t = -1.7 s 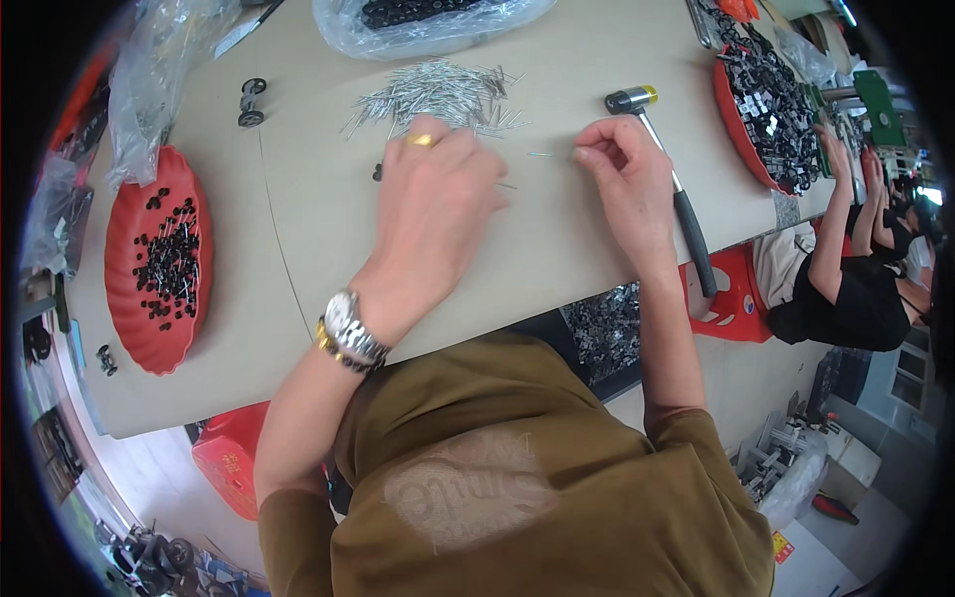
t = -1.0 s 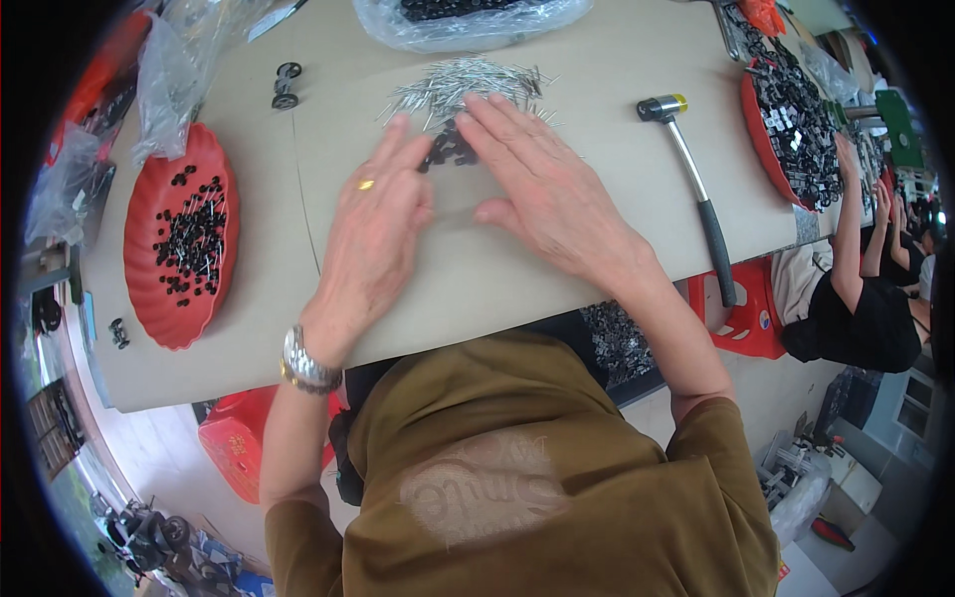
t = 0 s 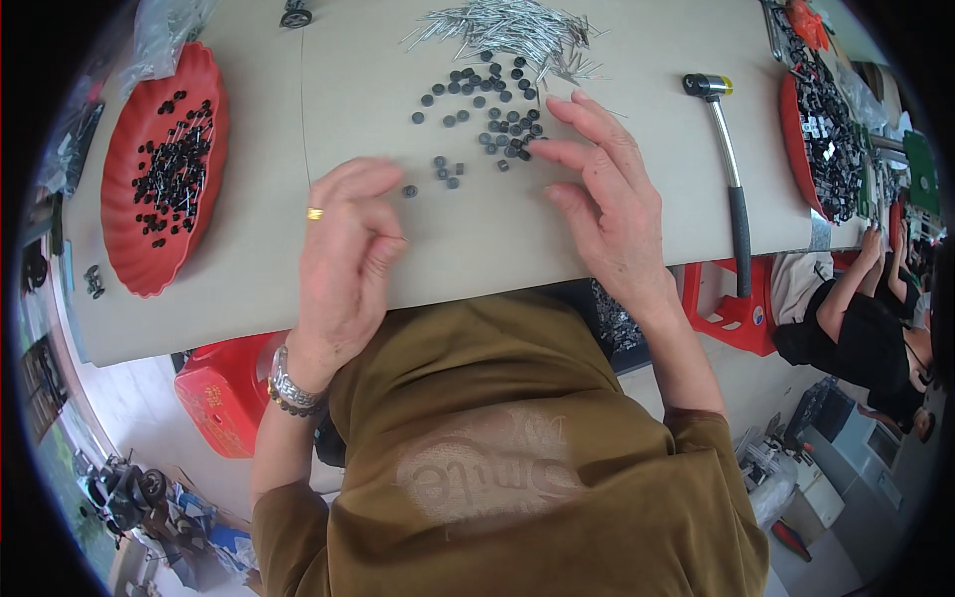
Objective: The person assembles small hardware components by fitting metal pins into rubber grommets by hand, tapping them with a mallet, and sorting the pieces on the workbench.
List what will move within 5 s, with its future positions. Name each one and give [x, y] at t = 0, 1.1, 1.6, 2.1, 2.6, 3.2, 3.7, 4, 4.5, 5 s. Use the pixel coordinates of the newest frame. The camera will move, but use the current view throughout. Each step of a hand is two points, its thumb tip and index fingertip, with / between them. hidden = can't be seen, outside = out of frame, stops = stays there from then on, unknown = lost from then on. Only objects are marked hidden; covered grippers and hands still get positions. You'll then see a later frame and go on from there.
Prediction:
bunch of small black rubber grommets: [489, 113] [471, 101] stops
left hand: [401, 232]/[393, 233] [338, 215]/[339, 203] [327, 227]/[322, 218] [323, 230]/[320, 217] [325, 231]/[323, 223] [366, 223]/[350, 212] [390, 213]/[372, 209] stops
right hand: [555, 190]/[537, 143] [507, 174]/[495, 168] [486, 165]/[476, 161] [509, 158]/[505, 153] [466, 193]/[469, 184] [542, 154]/[546, 146] [510, 172]/[511, 168] [508, 196]/[510, 196] [511, 157]/[514, 151] [508, 145]/[495, 143]

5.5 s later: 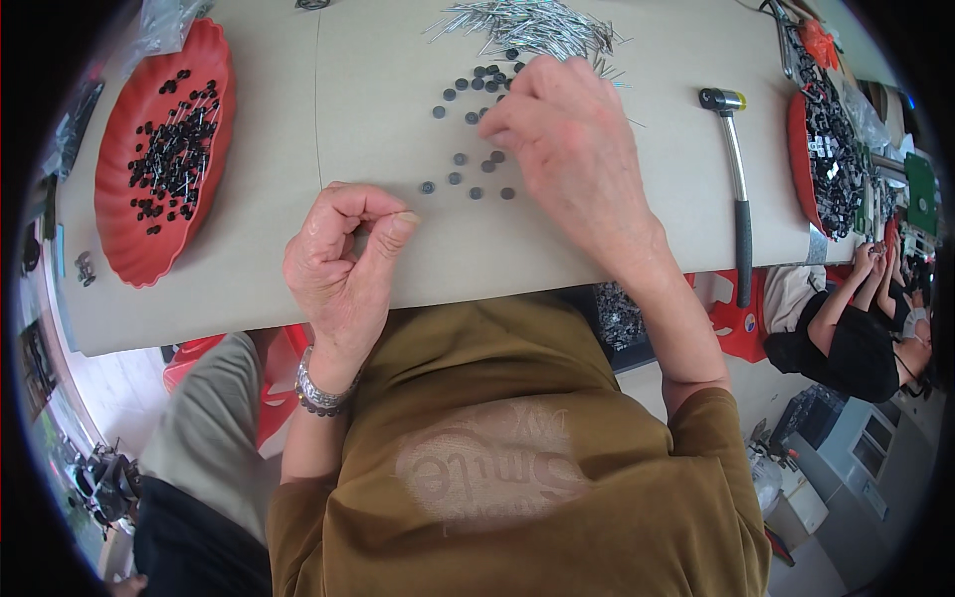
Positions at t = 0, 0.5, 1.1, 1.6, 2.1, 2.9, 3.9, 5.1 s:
right hand: [518, 131]/[505, 126] [522, 136]/[517, 136] [509, 132]/[503, 139] [560, 157]/[564, 149] [559, 153]/[558, 147] [537, 157]/[532, 159] [553, 174]/[555, 171] [596, 147]/[601, 139]

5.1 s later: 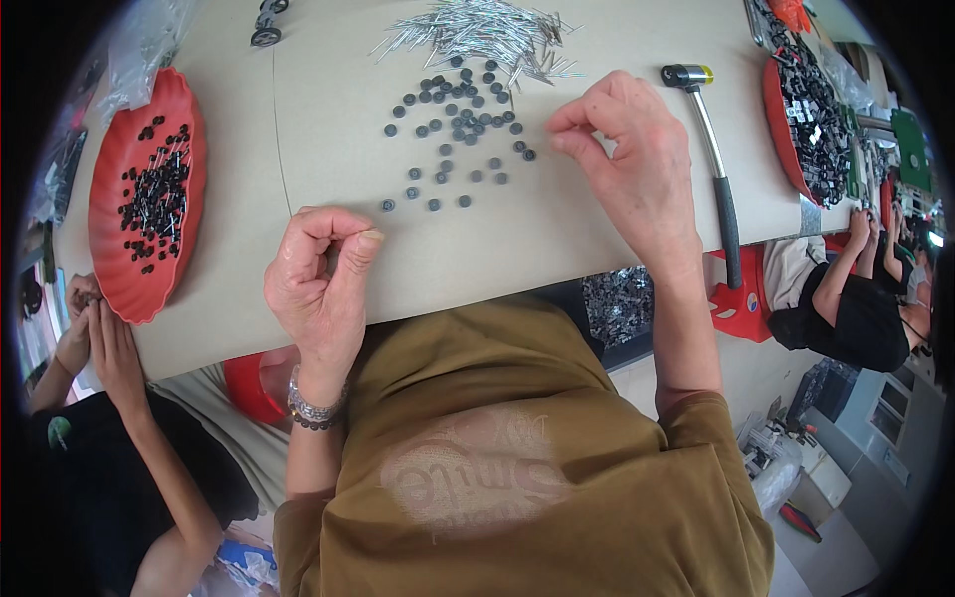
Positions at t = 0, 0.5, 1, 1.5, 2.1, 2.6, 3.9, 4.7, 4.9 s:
right hand: [555, 142]/[559, 133] [525, 160]/[528, 147] [522, 182]/[513, 167] [520, 177]/[517, 169] [517, 139]/[533, 130] [518, 146]/[520, 144] [519, 157]/[503, 153] [500, 136]/[489, 134] [489, 137]/[483, 140]

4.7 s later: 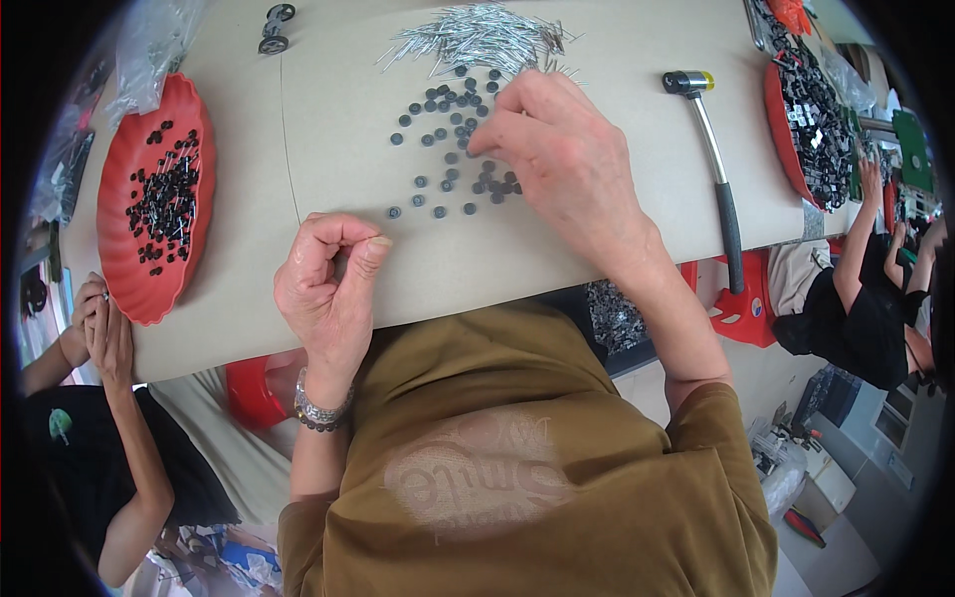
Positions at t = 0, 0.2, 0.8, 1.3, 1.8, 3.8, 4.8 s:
left hand: [378, 238]/[363, 233] [379, 240]/[364, 234] [383, 235]/[364, 238] [382, 235]/[365, 237] [385, 233]/[367, 238] [416, 218]/[403, 217] [431, 251]/[415, 251]
right hand: [504, 144]/[493, 142] [493, 145]/[487, 148] [480, 153]/[483, 158] [479, 128]/[479, 134] [479, 128]/[480, 129] [457, 303]/[428, 142] [487, 315]/[502, 165]

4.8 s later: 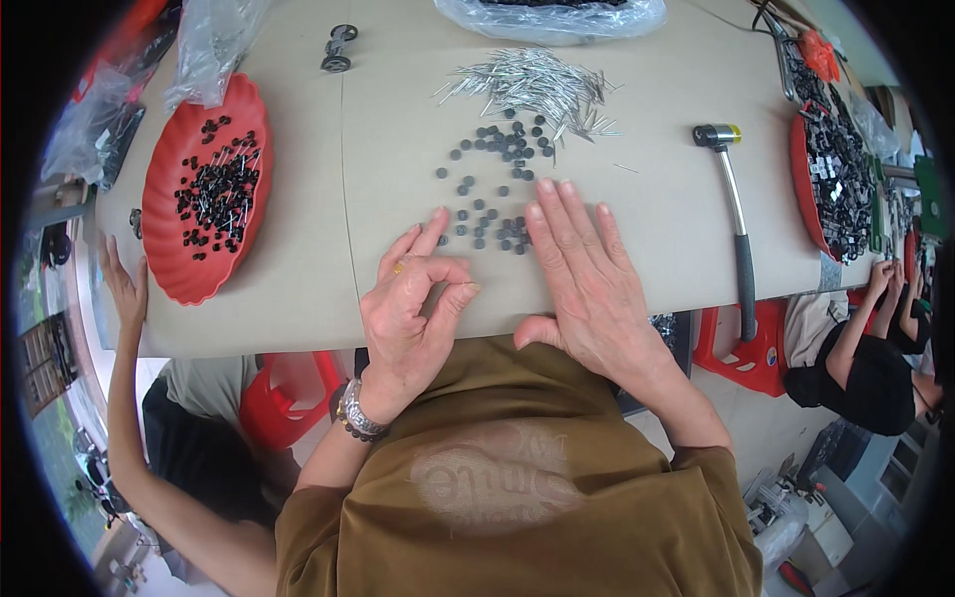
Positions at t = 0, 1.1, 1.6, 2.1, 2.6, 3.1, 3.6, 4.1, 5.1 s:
mallet with yellow tip and black grip: [740, 224] [740, 224] [740, 224] [740, 224] [740, 224] [740, 224] [740, 224] [803, 84] hidden
left hand: [467, 277]/[453, 275] [451, 270]/[436, 263] [480, 253]/[470, 250] [465, 255]/[452, 261] [302, 390]/[304, 395] [370, 407]/[364, 387] [426, 269]/[435, 282] [439, 221]/[453, 220] [327, 460]/[331, 446]
right hand: [512, 342]/[540, 205] [549, 197]/[550, 190] [551, 154]/[531, 138] [497, 236]/[490, 209] [456, 281]/[457, 283] [386, 376]/[382, 376] [597, 267]/[619, 206] [770, 146]/[758, 126] unknown

